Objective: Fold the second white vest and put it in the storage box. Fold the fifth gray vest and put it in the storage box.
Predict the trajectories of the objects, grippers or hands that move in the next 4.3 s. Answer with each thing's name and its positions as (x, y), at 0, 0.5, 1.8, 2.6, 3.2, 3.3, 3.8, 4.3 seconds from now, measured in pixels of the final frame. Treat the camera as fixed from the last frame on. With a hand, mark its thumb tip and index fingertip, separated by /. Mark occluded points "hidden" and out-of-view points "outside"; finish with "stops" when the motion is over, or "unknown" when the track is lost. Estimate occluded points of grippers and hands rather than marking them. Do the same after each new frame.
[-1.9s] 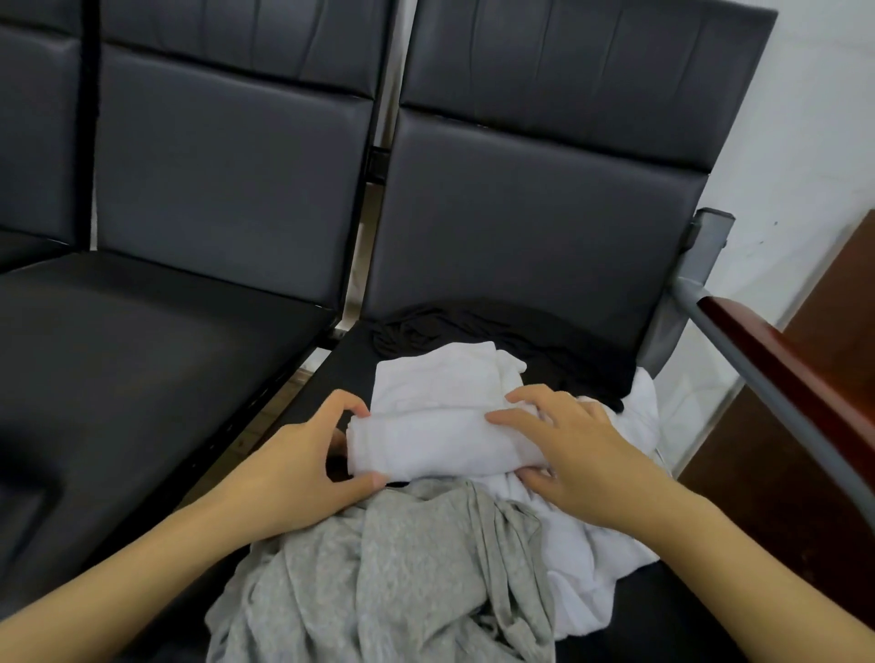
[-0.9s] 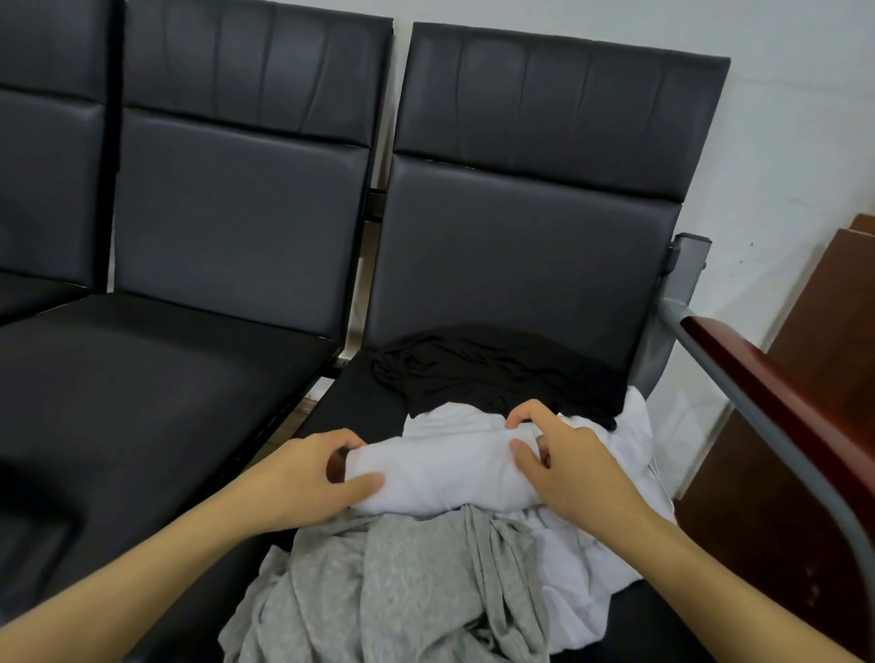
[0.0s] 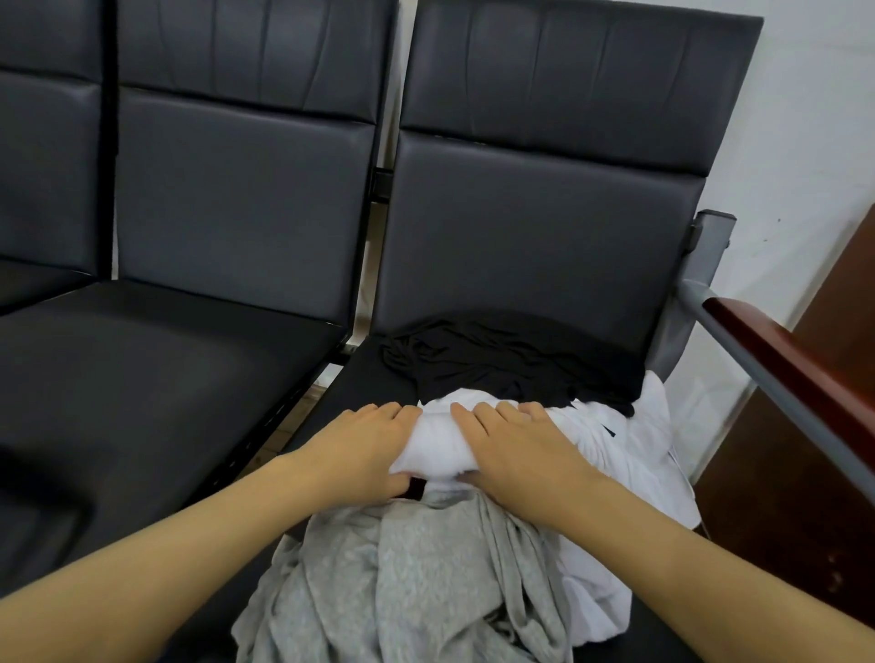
white vest: (437, 446) (312, 435) outside outside outside outside outside hidden
left hand: (410, 473)/(417, 427) (274, 455)/(291, 407) outside outside outside outside outside (458, 341)/(487, 282)
right hand: (474, 493)/(474, 421) (388, 436)/(381, 394) outside outside outside outside outside (543, 342)/(531, 299)

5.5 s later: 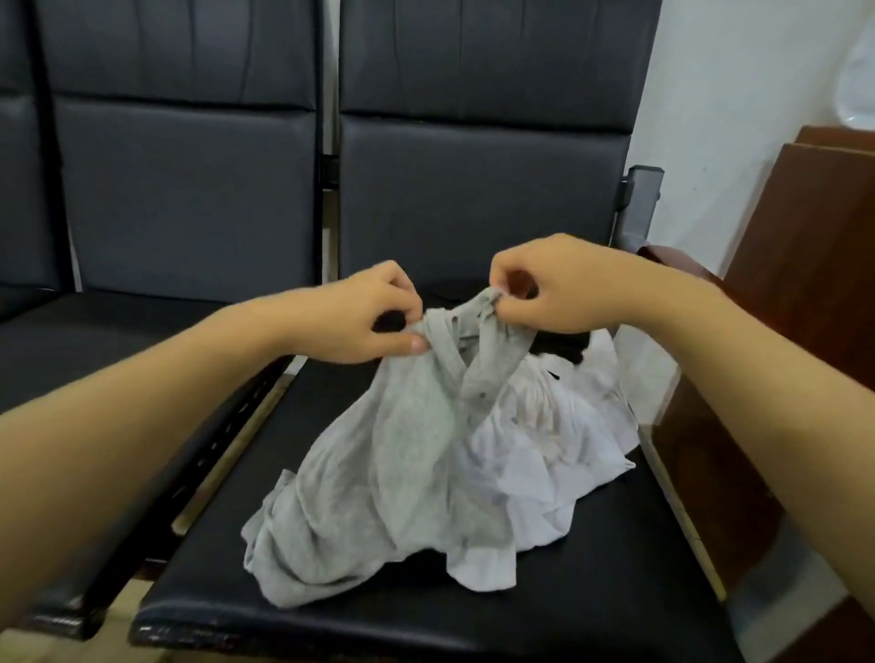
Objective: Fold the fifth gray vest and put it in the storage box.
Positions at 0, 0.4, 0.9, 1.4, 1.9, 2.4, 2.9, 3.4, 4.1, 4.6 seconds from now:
gray vest: (403, 458) (375, 367) (395, 408) (404, 412) (384, 393) (366, 386) (363, 386) (357, 370) (370, 363) (375, 365)
left hand: (425, 348)/(411, 346) (369, 195)/(341, 204) (424, 252)/(413, 209) (458, 287)/(451, 278) (383, 127)/(377, 140) (338, 54)/(341, 62) (318, 68)/(343, 58) (224, 24)/(216, 7) (241, 43)/(245, 28) (248, 33)/(257, 21)
right hand: (493, 309)/(503, 310) (530, 206)/(536, 201) (495, 183)/(473, 198) (481, 184)/(463, 198) (456, 227)/(456, 239) (425, 362)/(412, 345) (416, 369)/(421, 358) (427, 276)/(447, 302) (471, 163)/(466, 182) (461, 190)/(447, 189)

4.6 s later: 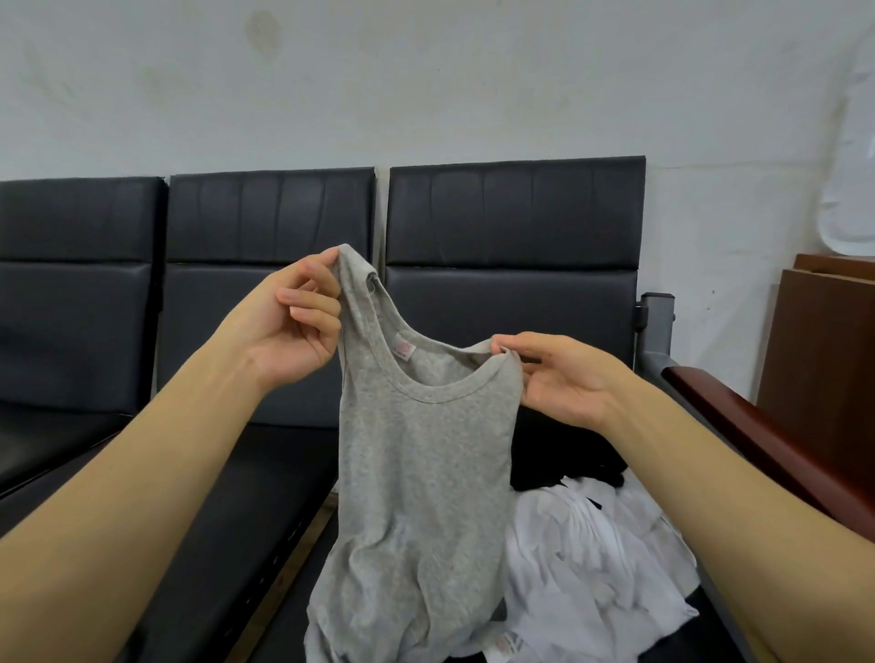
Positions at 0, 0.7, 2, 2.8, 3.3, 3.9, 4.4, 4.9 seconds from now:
gray vest: (421, 499) (418, 496) (432, 496) (440, 501) (434, 503) (437, 507) (429, 484) (410, 303)
left hand: (336, 255)/(345, 252) (330, 260)/(340, 253) (352, 274)/(351, 285) (367, 315)/(373, 311) (362, 304)/(372, 304) (370, 305)/(381, 312) (356, 245)/(364, 252) outside
right hand: (493, 346)/(481, 339) (531, 327)/(515, 314) (519, 323)/(506, 329) (517, 317)/(515, 316) (510, 328)/(507, 330) (511, 305)/(513, 313) (527, 262)/(530, 266) outside

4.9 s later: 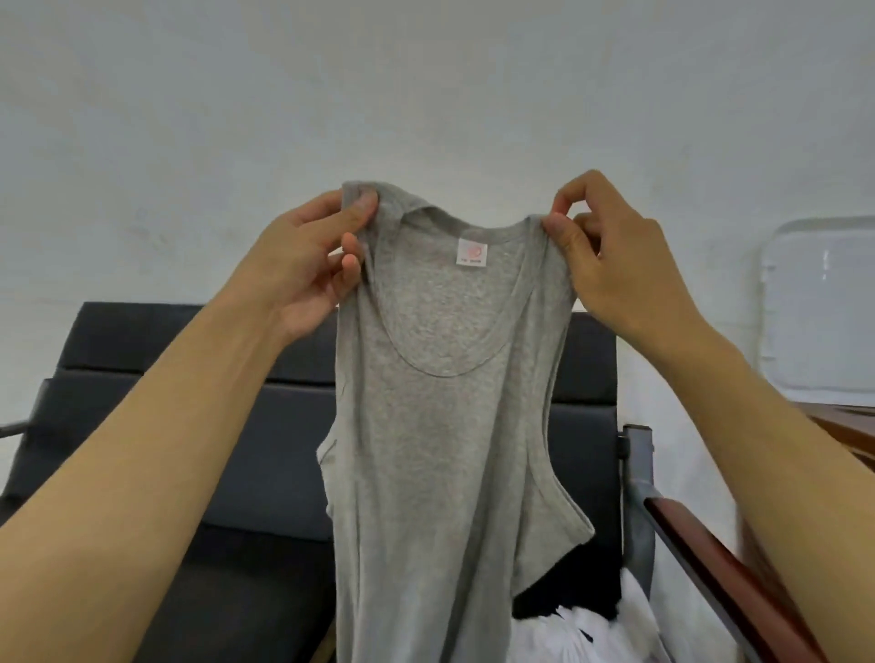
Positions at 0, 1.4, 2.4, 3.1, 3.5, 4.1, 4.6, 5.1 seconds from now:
gray vest: (440, 478) (478, 570) (477, 548) (472, 559) (485, 564) (493, 580) (459, 603) (476, 618)
left hand: (377, 195)/(376, 199) (425, 385)/(439, 402) (476, 387)/(480, 413) (456, 383)/(457, 392) (466, 443)/(458, 461) (471, 436)/(463, 449) (416, 358)/(429, 350) (485, 404)/(477, 426)
right hand: (546, 213)/(555, 218) (517, 380)/(511, 392) (481, 396)/(479, 397) (468, 395)/(469, 402) (475, 381)/(475, 392) (485, 372)/(486, 384) (491, 350)/(487, 374) (501, 299)/(517, 322)

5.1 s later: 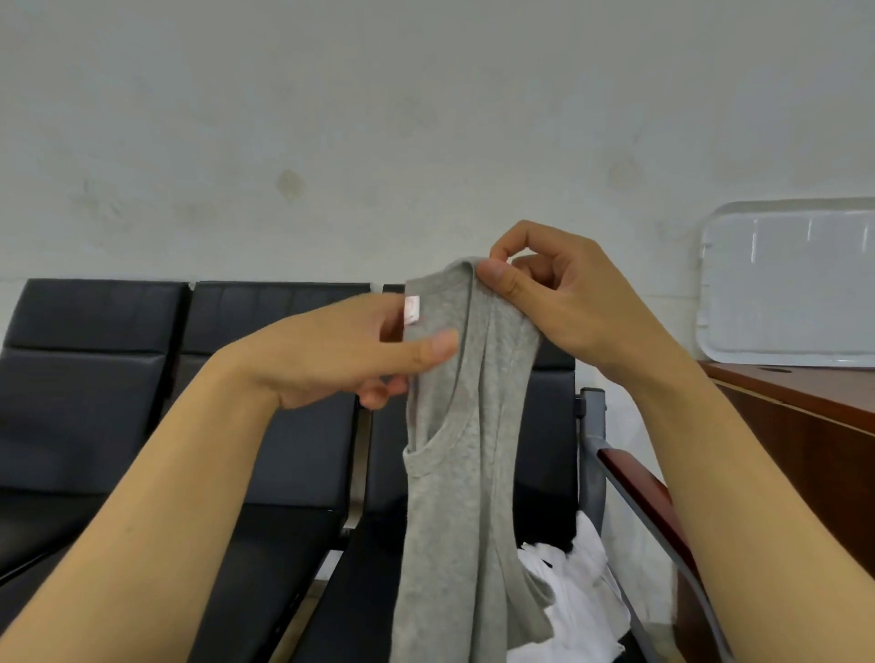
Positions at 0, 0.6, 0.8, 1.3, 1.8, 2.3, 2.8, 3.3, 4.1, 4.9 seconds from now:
gray vest: (462, 513) (519, 531) (508, 533) (493, 541) (483, 520) (468, 520) (419, 499) (420, 510) (477, 470) (485, 460)
left hand: (467, 344)/(460, 366) (470, 420)/(485, 432) (482, 422)/(490, 422) (452, 433)/(469, 444) (480, 388)/(480, 430) (451, 353)/(449, 359) (385, 359)/(377, 365) (350, 358)/(338, 365) (387, 361)/(384, 351) (393, 375)/(412, 351)
right hand: (479, 260)/(491, 282) (513, 271)/(523, 289) (516, 271)/(528, 289) (515, 281)/(530, 298) (537, 269)/(547, 290) (498, 373)/(494, 388) (466, 460)/(459, 465) (464, 442)/(465, 453) (508, 313)/(505, 304) (537, 301)/(515, 299)

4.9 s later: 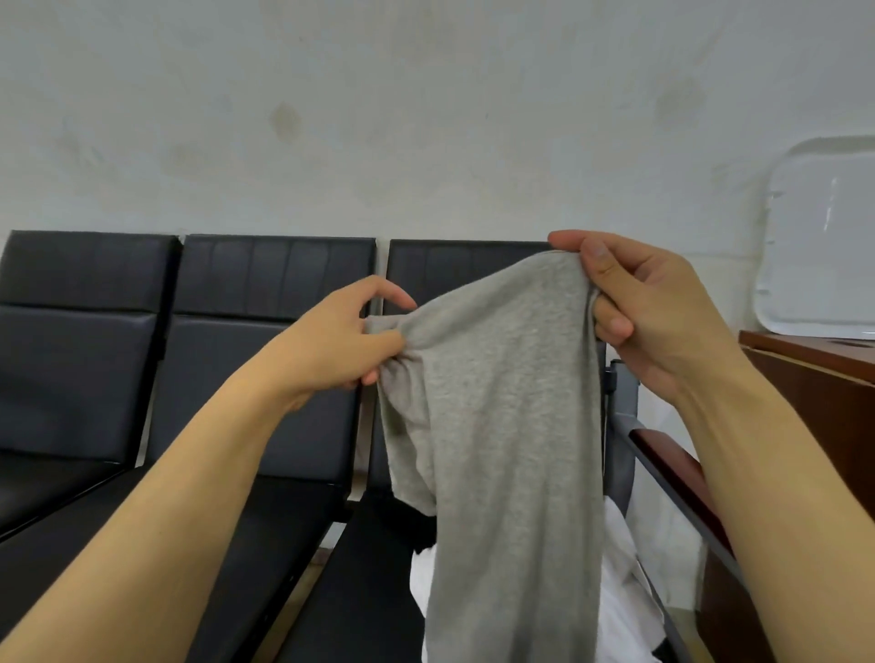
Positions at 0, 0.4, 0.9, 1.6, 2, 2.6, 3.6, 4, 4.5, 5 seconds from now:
gray vest: (509, 451) (477, 434) (501, 446) (465, 452) (451, 472) (417, 496) (419, 559) outside outside outside
left hand: (391, 339)/(416, 309) (376, 287)/(377, 268) (348, 312)/(388, 296) (361, 267)/(379, 263) (349, 284)/(361, 297) (347, 332)/(336, 344) (336, 541)/(338, 556) outside outside outside
right hand: (589, 241)/(557, 238) (611, 234)/(580, 231) (589, 255)/(565, 259) (591, 263)/(566, 255) (554, 299)/(542, 293) (515, 340)/(515, 355) (496, 505)/(501, 530) outside outside outside

